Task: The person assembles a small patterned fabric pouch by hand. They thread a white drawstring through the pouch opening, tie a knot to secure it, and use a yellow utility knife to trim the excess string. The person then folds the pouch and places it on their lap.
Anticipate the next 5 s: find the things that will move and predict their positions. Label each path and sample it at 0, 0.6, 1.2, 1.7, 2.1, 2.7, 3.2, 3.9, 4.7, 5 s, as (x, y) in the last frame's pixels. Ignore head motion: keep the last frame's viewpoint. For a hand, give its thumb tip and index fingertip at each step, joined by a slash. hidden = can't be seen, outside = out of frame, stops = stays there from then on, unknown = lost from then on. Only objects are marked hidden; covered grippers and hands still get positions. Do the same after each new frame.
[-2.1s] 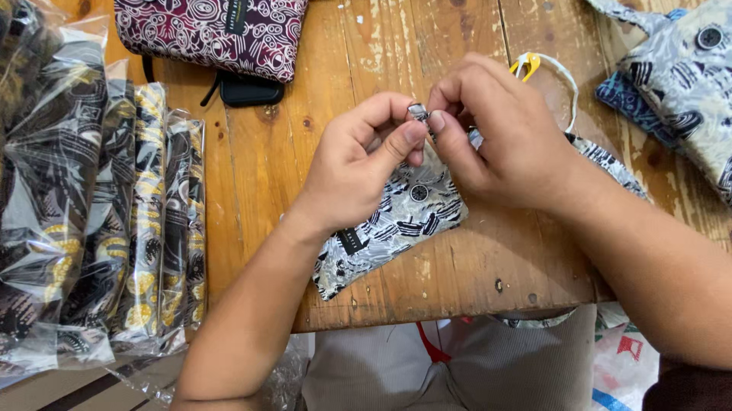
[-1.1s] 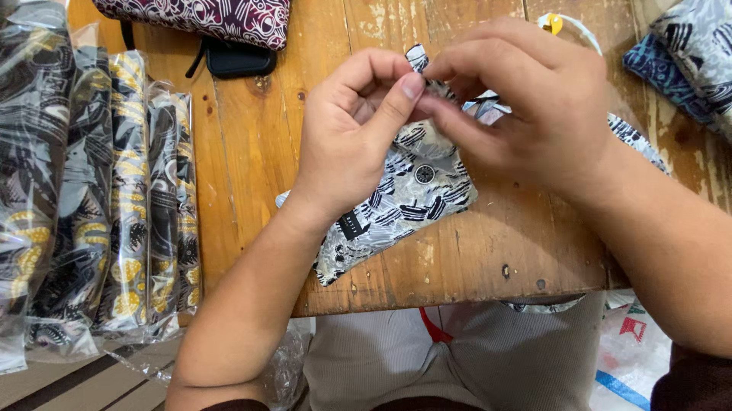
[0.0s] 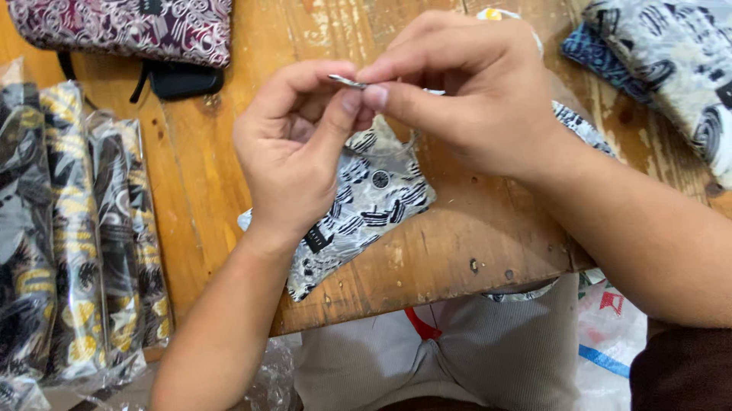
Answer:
small black-and-white patterned pouch: (352, 212) (363, 224) (360, 242) (340, 124) (217, 160) (212, 171) (221, 279) outside outside (361, 406)
long patterned fabric strap: (583, 129) (583, 129) (544, 98) (435, 81) (451, 114) (560, 136) (615, 256) outside outside (538, 399)
left hand: (350, 99)/(347, 86) (371, 105)/(368, 96) (403, 186)/(369, 185) (377, 132)/(348, 107) (369, 132)/(366, 106) (361, 125)/(357, 97) (372, 229)/(369, 213) (393, 380)/(386, 368) (379, 372)/(377, 366) (388, 359)/(387, 359)
right hand: (383, 93)/(376, 80) (380, 93)/(382, 86) outside (405, 85)/(413, 81) (393, 109)/(388, 93) (412, 103)/(405, 96) (409, 184)/(422, 196) (363, 405)/(374, 390) (359, 394)/(364, 374) (380, 380)/(382, 361)

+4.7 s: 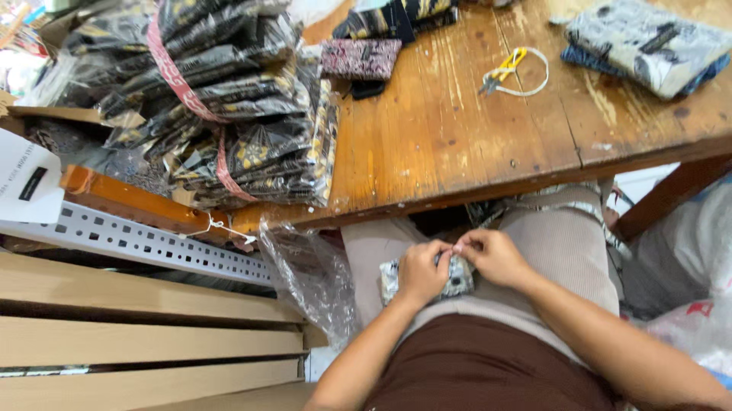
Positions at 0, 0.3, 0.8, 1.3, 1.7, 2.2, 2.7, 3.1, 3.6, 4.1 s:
small black-and-white patterned pouch: (428, 280) (440, 276) (439, 290) (445, 275) (439, 283) (449, 281) (476, 274) (437, 276) (410, 268) (402, 263)
long patterned fabric strap: (555, 205) (559, 208) (558, 211) (570, 215) (578, 217) (591, 219) (600, 216) (580, 205) (472, 216) (490, 205)
left hand: (455, 245)/(454, 243) (463, 247)/(462, 247) (460, 269)/(460, 265) (466, 253)/(462, 239) (467, 268)/(465, 254) (477, 263)/(481, 251) (516, 262)/(500, 253) (481, 239)/(464, 241) (436, 217)/(427, 226) (455, 271)/(433, 217)
right hand: (439, 239)/(444, 238) (455, 240)/(458, 239) (447, 252)/(445, 262) (464, 242)/(456, 233) (477, 262)/(471, 249) (501, 263)/(486, 247) (514, 244)/(510, 233) (483, 247)/(479, 234) (483, 207)/(467, 194) (505, 194)/(501, 183)

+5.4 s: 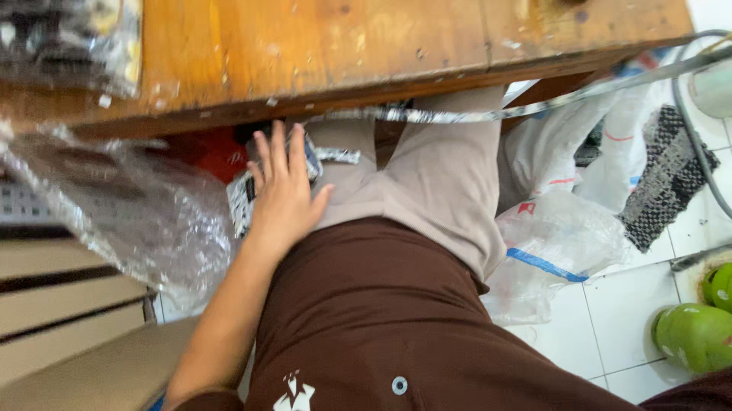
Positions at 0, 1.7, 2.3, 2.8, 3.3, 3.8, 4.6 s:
long patterned fabric strap: (503, 113) (429, 119) (453, 145) (419, 119) (459, 134) (468, 147) (476, 155)
left hand: (333, 182)/(301, 125) (450, 179)/(450, 164) (228, 207)/(239, 202) (361, 205)/(361, 205) (340, 185)/(344, 185) (351, 203)/(350, 198) (354, 202)/(356, 200)

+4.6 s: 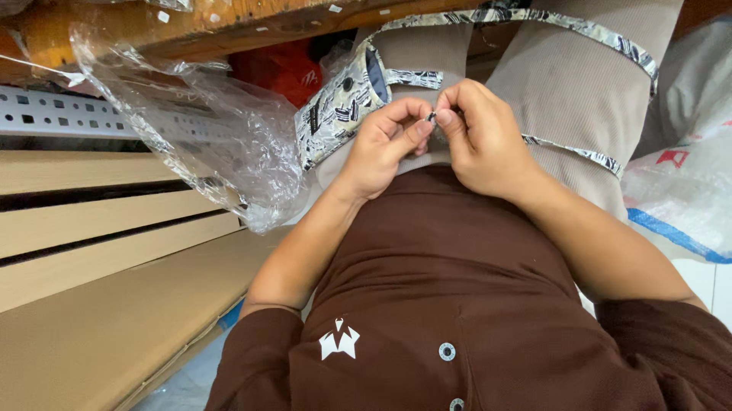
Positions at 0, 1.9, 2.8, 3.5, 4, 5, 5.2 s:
long patterned fabric strap: (635, 53) (583, 160) (576, 154) stops
yellow thread snips with white cord loop: hidden outside (464, 154) (465, 154) (461, 157) stops
left hand: (430, 123)/(433, 121) (364, 104)/(372, 108) (416, 145)/(412, 139) (428, 151)/(422, 145) (429, 153)/(422, 151) (413, 141)/(416, 134) (427, 153)/(423, 146)
right hand: (439, 111)/(446, 111) outside (494, 162)/(468, 181) (486, 157)/(467, 182) (483, 160)/(467, 191) (487, 160)/(464, 185) (487, 162)/(462, 186)

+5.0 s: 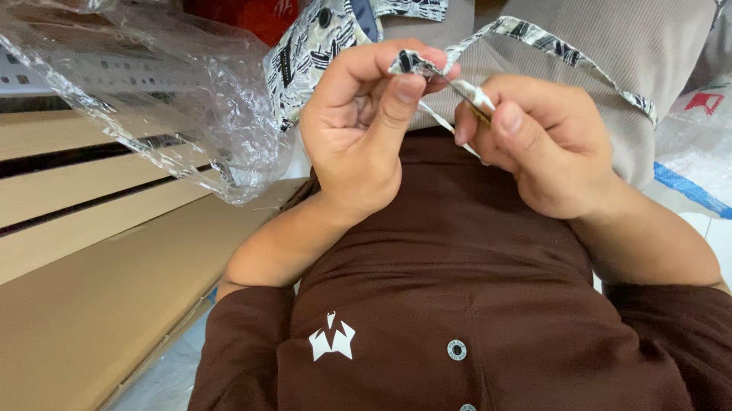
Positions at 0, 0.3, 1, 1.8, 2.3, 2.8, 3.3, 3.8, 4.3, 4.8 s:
long patterned fabric strap: (640, 103) (639, 103) (639, 88) (644, 92) (523, 21) (575, 13) outside outside outside (646, 78)
yellow thread snips with white cord loop: (471, 105) (474, 112) (468, 104) (471, 104) (591, 7) outside hidden hidden hidden hidden
left hand: (407, 86)/(411, 76) (426, 102)/(421, 92) (418, 95)/(425, 88) (435, 104)/(430, 97) (398, 67)/(405, 62) (399, 57)/(406, 36) (428, 39)/(427, 32) (444, 33)/(453, 33) (396, 20)/(440, 51) (445, 43)/(459, 50)
right hand: (508, 112)/(472, 142) (507, 114)/(470, 144) (489, 109)/(487, 151) (496, 107)/(484, 140) (616, 20)/(573, 44) unknown

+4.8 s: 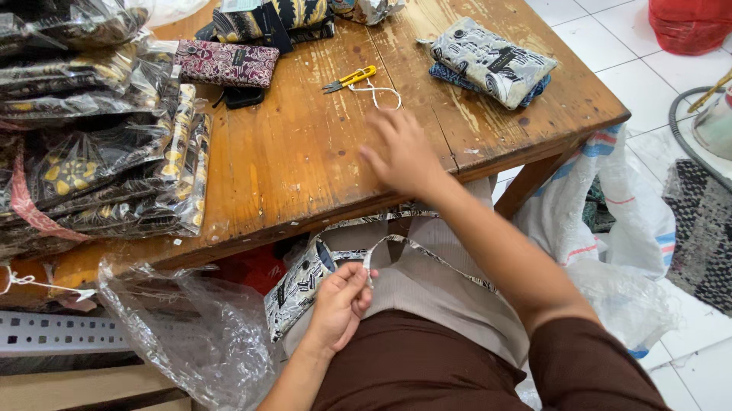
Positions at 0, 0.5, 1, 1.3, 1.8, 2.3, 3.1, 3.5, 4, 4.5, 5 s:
long patterned fabric strap: (457, 269) (481, 279) (474, 275) (464, 220) (473, 220) (445, 216) stops
yellow thread snips with white cord loop: (351, 79) (351, 79) (345, 107) (365, 105) (391, 257) (388, 265) (381, 270) stops
left hand: (364, 269)/(372, 272) (373, 280)/(380, 281) (372, 278)/(378, 280) (331, 257)/(336, 257) (306, 254)/(311, 247) (346, 252)/(345, 248) (360, 267)/(355, 264) stops
right hand: (352, 145)/(360, 112) (329, 118)/(332, 64) (328, 114)/(339, 97) (358, 98)/(363, 97) (385, 237)/(376, 242) (404, 256)/(375, 268) (391, 267)/(375, 278) stops

